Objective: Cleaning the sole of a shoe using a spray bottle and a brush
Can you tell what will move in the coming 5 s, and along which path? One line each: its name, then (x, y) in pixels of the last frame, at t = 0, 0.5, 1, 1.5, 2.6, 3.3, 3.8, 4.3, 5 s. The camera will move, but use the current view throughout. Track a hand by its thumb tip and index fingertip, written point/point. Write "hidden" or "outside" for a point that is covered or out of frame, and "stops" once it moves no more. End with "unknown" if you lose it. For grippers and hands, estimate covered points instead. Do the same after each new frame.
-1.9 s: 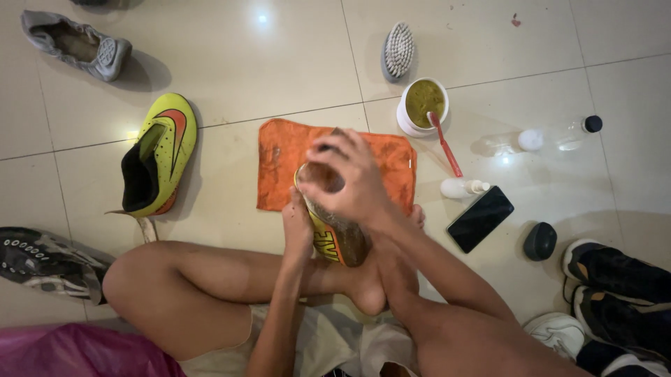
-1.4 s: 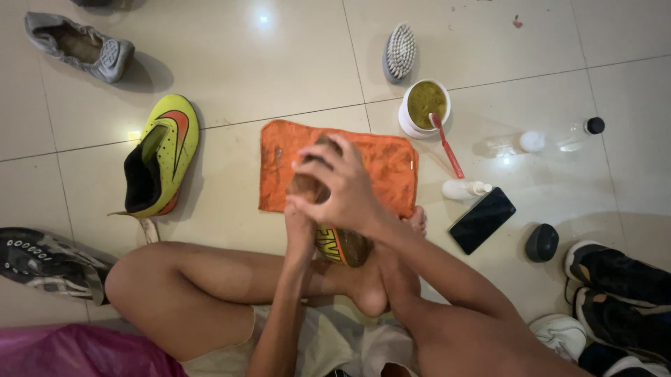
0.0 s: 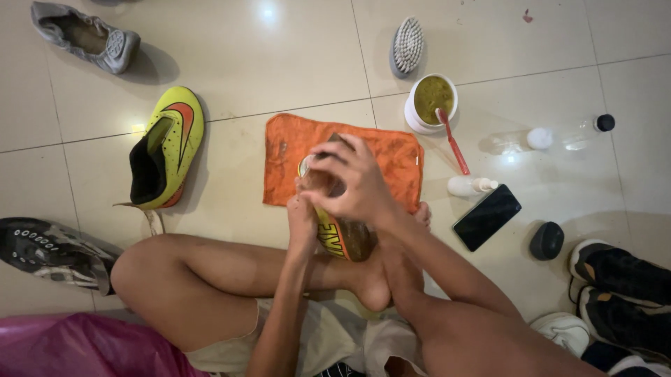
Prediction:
brown wooden scrub brush: (326, 168) (327, 164) (335, 160) (331, 165) (331, 188) (347, 173) (359, 178) (355, 182) (349, 199)
left hand: (302, 184)/(323, 204) (304, 184)/(327, 206) (292, 190)/(320, 202) (287, 186)/(316, 197) (290, 181)/(320, 203) (293, 181)/(320, 202) (297, 184)/(322, 206) (297, 183)/(323, 204) (293, 180)/(321, 202)
right hand: (303, 194)/(308, 164) (305, 189)/(310, 161) (309, 184)/(318, 154) (304, 191)/(314, 161) (305, 214)/(314, 186) (319, 192)/(333, 165) (332, 201)/(347, 173) (329, 203)/(343, 177) (324, 228)/(333, 198)

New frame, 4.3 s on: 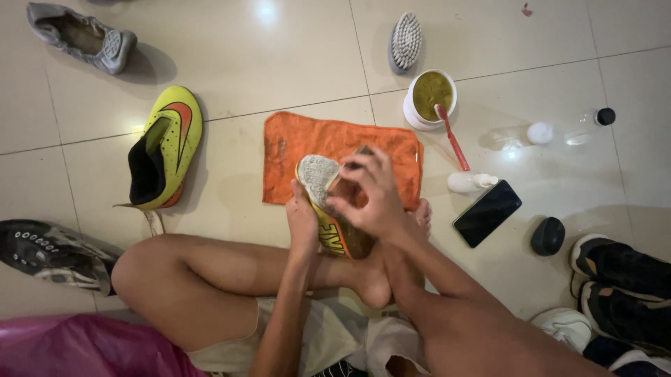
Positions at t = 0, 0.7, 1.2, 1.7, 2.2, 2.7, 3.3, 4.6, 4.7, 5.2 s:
brown wooden scrub brush: (350, 179) (344, 196) (343, 175) (331, 184) (332, 186) (341, 188) (342, 175) (342, 187) (340, 179) (322, 191)
left hand: (292, 181)/(319, 202) (289, 178)/(317, 200) (296, 182)/(325, 201) (283, 179)/(315, 194) (281, 182)/(313, 201) (285, 183)/(314, 192) (279, 184)/(309, 190) (290, 185)/(319, 194) stops
right hand: (324, 201)/(338, 175) (319, 226)/(328, 195) (319, 202)/(331, 169) (308, 207)/(315, 178) (311, 205)/(314, 182) (318, 210)/(324, 185) (322, 198)/(330, 170) (320, 206)/(324, 184) (316, 199)/(324, 174) (299, 217)/(302, 192)

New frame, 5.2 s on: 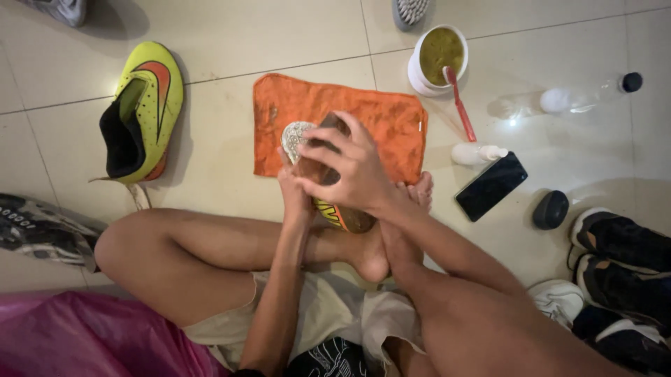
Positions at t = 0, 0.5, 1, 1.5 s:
brown wooden scrub brush: (322, 150) (329, 108) (324, 137) (333, 153)
left hand: (280, 143)/(312, 157) (293, 145)/(323, 169) (278, 150)/(310, 158) (272, 150)/(303, 146)
right hand: (295, 179)/(298, 151) (301, 130)/(308, 103) (300, 163)/(302, 134) (311, 175)/(313, 154)

